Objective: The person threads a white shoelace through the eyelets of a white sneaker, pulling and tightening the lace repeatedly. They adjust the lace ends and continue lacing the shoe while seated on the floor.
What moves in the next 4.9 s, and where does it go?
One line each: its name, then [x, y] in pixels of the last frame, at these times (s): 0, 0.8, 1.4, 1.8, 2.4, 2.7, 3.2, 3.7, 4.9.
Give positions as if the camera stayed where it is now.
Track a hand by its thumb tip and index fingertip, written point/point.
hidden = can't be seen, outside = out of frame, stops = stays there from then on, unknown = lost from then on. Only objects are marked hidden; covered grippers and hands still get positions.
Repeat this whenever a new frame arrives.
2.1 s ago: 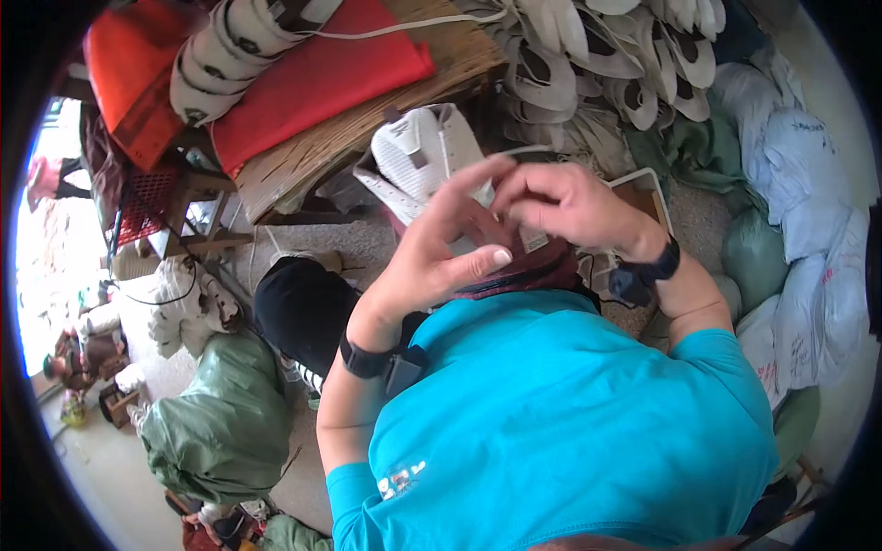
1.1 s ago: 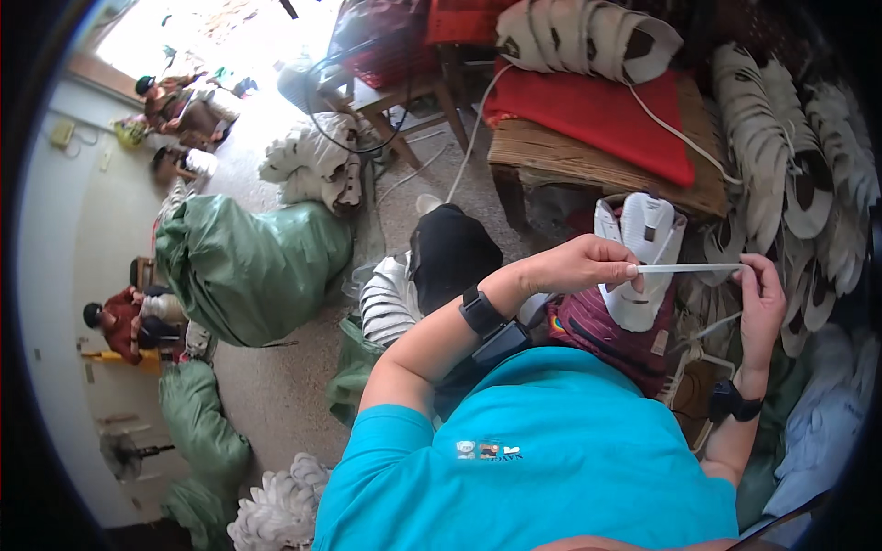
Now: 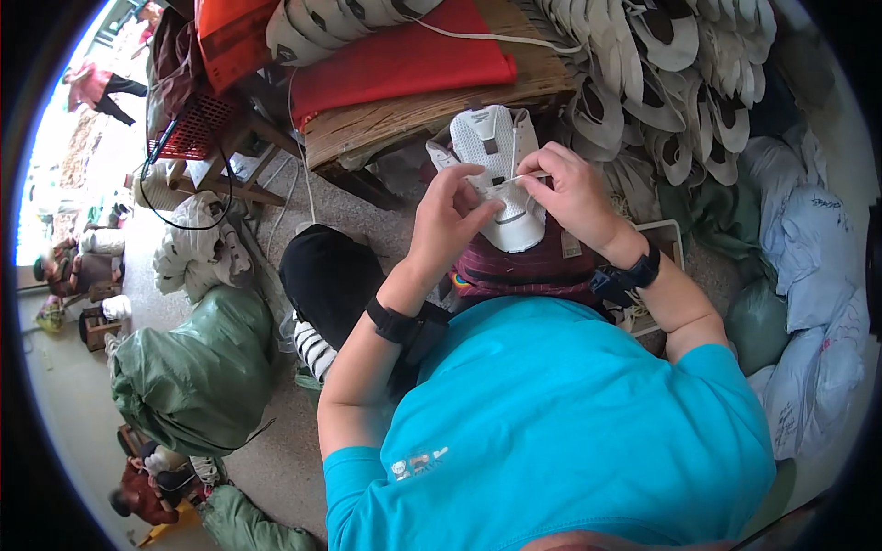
white sneaker upper: [496, 172] [496, 172] [503, 175] [512, 186] [508, 186] [509, 184] [506, 178] stops
white shoelace: [513, 180] [531, 175] [520, 94] [512, 113] [514, 103] [510, 101] [518, 189] [515, 192] [508, 192]
left hand: [495, 203]/[485, 179] [492, 200]/[473, 169] [492, 171]/[431, 121] [509, 182]/[454, 129] [507, 182]/[442, 129] [504, 174]/[442, 127] [498, 206]/[500, 184] [500, 214]/[504, 189] [496, 212]/[499, 193]
right hand: [528, 176]/[529, 171] [522, 177]/[521, 176] [532, 92]/[533, 91] [519, 102]/[523, 97] [524, 100]/[527, 99] [515, 96]/[518, 95] [527, 188]/[530, 186] [530, 191]/[531, 190] [523, 194]/[525, 191]

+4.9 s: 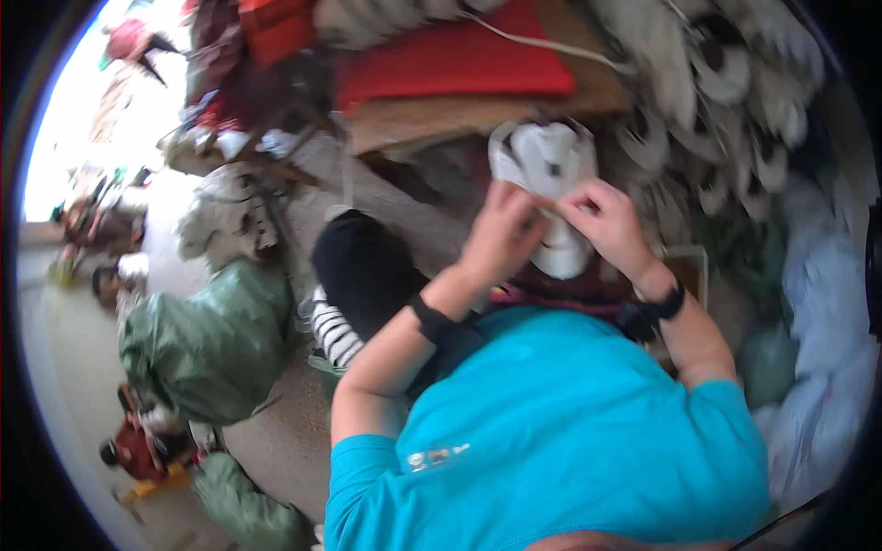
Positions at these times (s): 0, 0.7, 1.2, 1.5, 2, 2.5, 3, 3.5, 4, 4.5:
white shoelace: [554, 204] [574, 209] [577, 207] [559, 201] [375, 226] [406, 241] [520, 209] [541, 204] [574, 203] [616, 197]
left hand: [539, 223]/[546, 204] [551, 219]/[547, 204] [550, 216]/[544, 203] [520, 198]/[516, 192] [224, 265]/[226, 262] [237, 229]/[242, 219] [482, 181]/[500, 178] [501, 179]/[507, 180] [535, 207]/[527, 215] [540, 209]/[533, 217]
right hand: [568, 208]/[571, 206] [567, 212]/[571, 198] [568, 206]/[570, 201] [565, 206]/[571, 198] [562, 204]/[568, 196] [563, 202]/[569, 194] [556, 207]/[560, 193] [563, 207]/[567, 195] [603, 211]/[610, 202] [687, 207]/[681, 196]

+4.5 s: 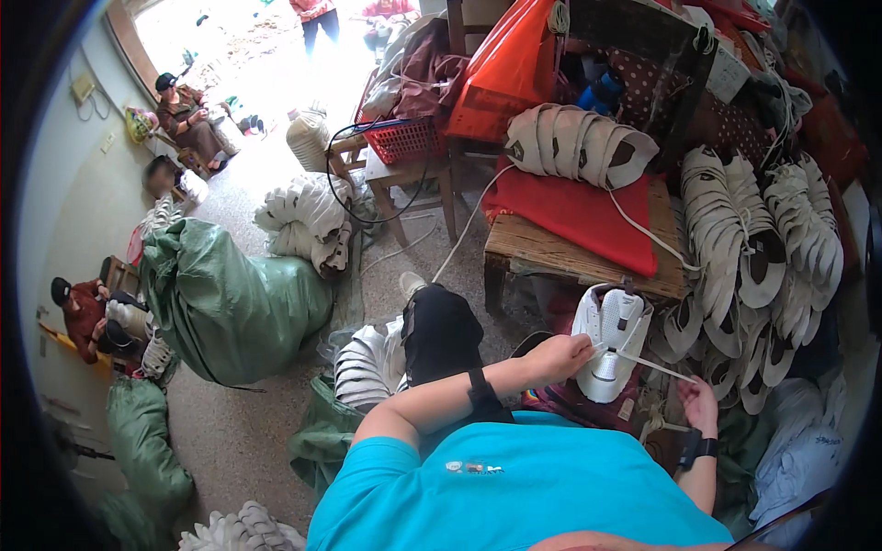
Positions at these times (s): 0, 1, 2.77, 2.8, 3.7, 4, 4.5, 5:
white shoelace: [645, 362] [636, 370] [608, 348] [607, 348] [616, 355] [619, 346] [622, 347] [626, 352]
left hand: [594, 350]/[584, 356] [589, 349]/[583, 359] [585, 344]/[597, 330] [583, 343]/[600, 327] [594, 344]/[589, 341] [627, 311]/[618, 322] [627, 324]/[625, 319] [614, 339]/[615, 331]
right hand: [695, 387]/[693, 377] [726, 420]/[721, 420] [626, 350]/[626, 334] [627, 349]/[627, 332] [628, 359]/[625, 337] [627, 355]/[633, 338] [625, 358]/[633, 347] [627, 347]/[637, 351]

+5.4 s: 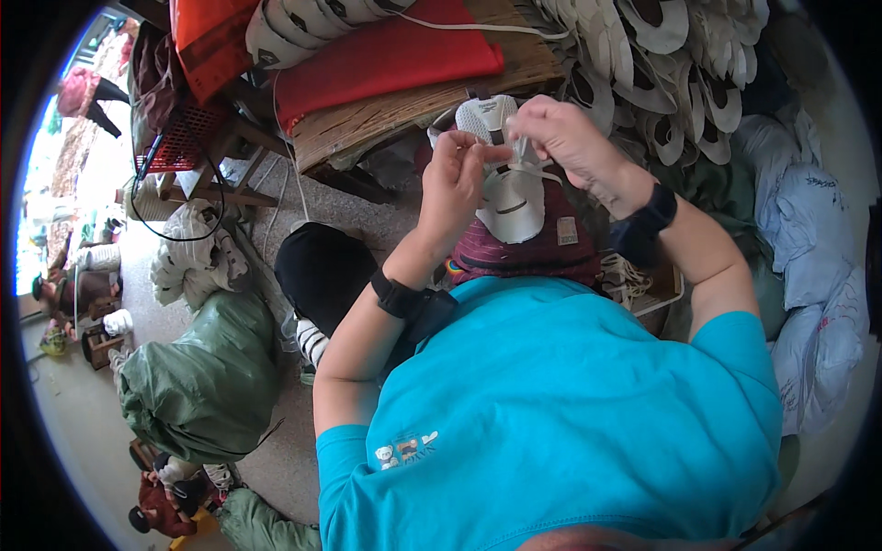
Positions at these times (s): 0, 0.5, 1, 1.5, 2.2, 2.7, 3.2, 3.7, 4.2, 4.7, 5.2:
white sneaker upper: [502, 174] [502, 174] [502, 174] [502, 174] [485, 167] [493, 169] stops
white shoelace: [524, 168] [500, 166] [484, 171] [538, 116] [462, 73] [486, 115] [470, 160] [499, 162] stops
left hand: [479, 145]/[479, 145] [487, 132]/[486, 126] [454, 122]/[453, 108] [505, 158]/[544, 177] [397, 12]/[461, 30] [390, 19]/[470, 34] [242, 163]/[249, 153] [179, 250]/[184, 241] [428, 156]/[450, 162] [465, 175]/[478, 195] [468, 177]/[468, 191]
right hand: [515, 124]/[519, 133] [504, 134]/[487, 120] [498, 119]/[491, 117] unknown

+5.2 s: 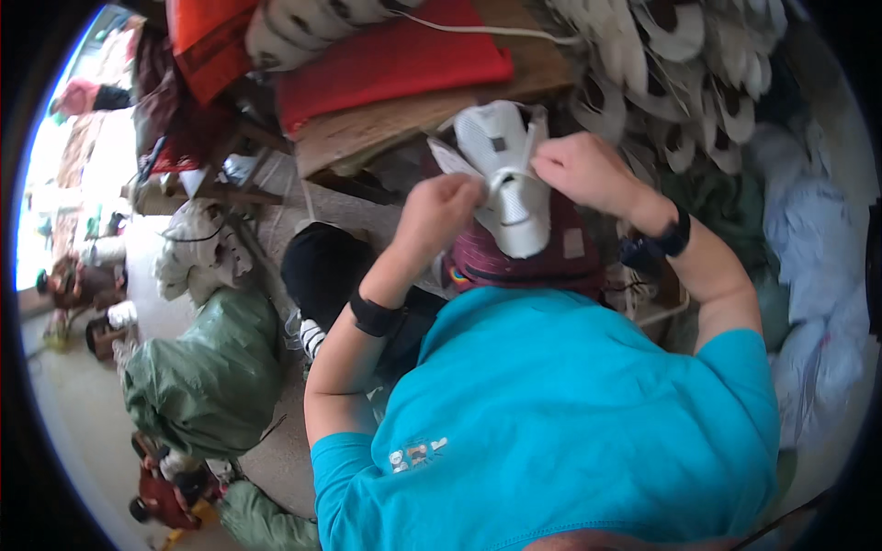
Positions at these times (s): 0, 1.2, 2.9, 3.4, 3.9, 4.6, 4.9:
white sneaker upper: [502, 176] [517, 172] [505, 160] [507, 159] [506, 166] stops
white shoelace: [506, 172] [518, 156] [506, 148] [512, 146] [503, 134] [500, 150] [498, 155]
left hand: [476, 183]/[476, 197] [495, 131]/[495, 144] [464, 146]/[451, 156] [479, 167]/[469, 164] [347, 89]/[355, 82] [241, 180]/[252, 168] [418, 141]/[435, 142]
right hand: [540, 164]/[552, 175] [548, 157]/[549, 147] unknown

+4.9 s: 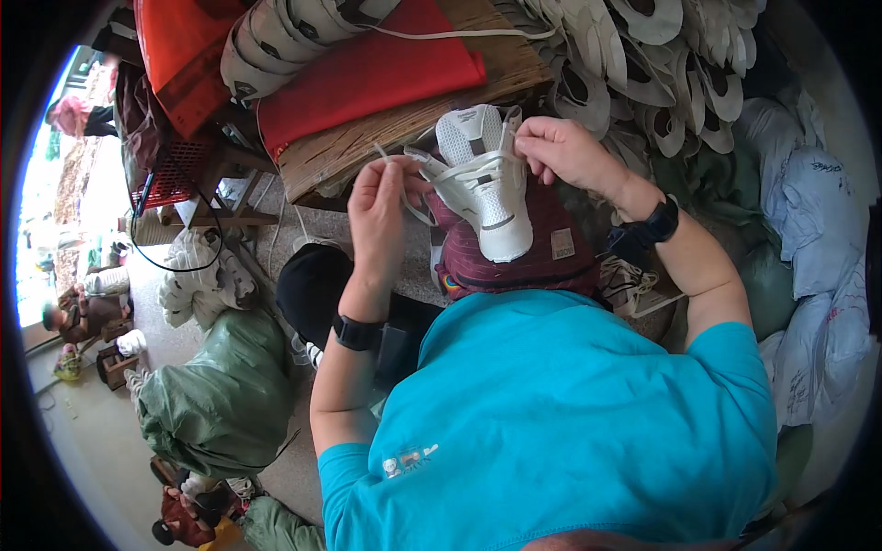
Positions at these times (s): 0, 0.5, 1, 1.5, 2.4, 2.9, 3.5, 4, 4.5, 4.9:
white sneaker upper: [485, 179] [482, 180] [480, 185] [485, 185] [483, 187] [483, 188] [484, 189] [484, 187] [482, 190] [474, 197]
white shoelace: [477, 165] [474, 172] [474, 172] [481, 171] [486, 168] [485, 170] [484, 171] [484, 169] [481, 175] [461, 181]
left hand: [393, 162]/[412, 160] [438, 181]/[451, 196] [447, 178]/[452, 189] [449, 174]/[438, 171] [463, 168]/[457, 158] [463, 166]/[455, 157] [462, 162]/[454, 153] [465, 166]/[460, 153] [465, 167]/[458, 155] [427, 173]/[422, 163]
right hand: [519, 143]/[520, 154] [513, 160]/[518, 155] [523, 149]/[508, 133] [506, 153]/[518, 148] [502, 136]/[501, 129] [494, 148]/[493, 139] [489, 145]/[484, 129] [492, 140]/[486, 133] [487, 145]/[484, 140] [467, 155]/[460, 148]

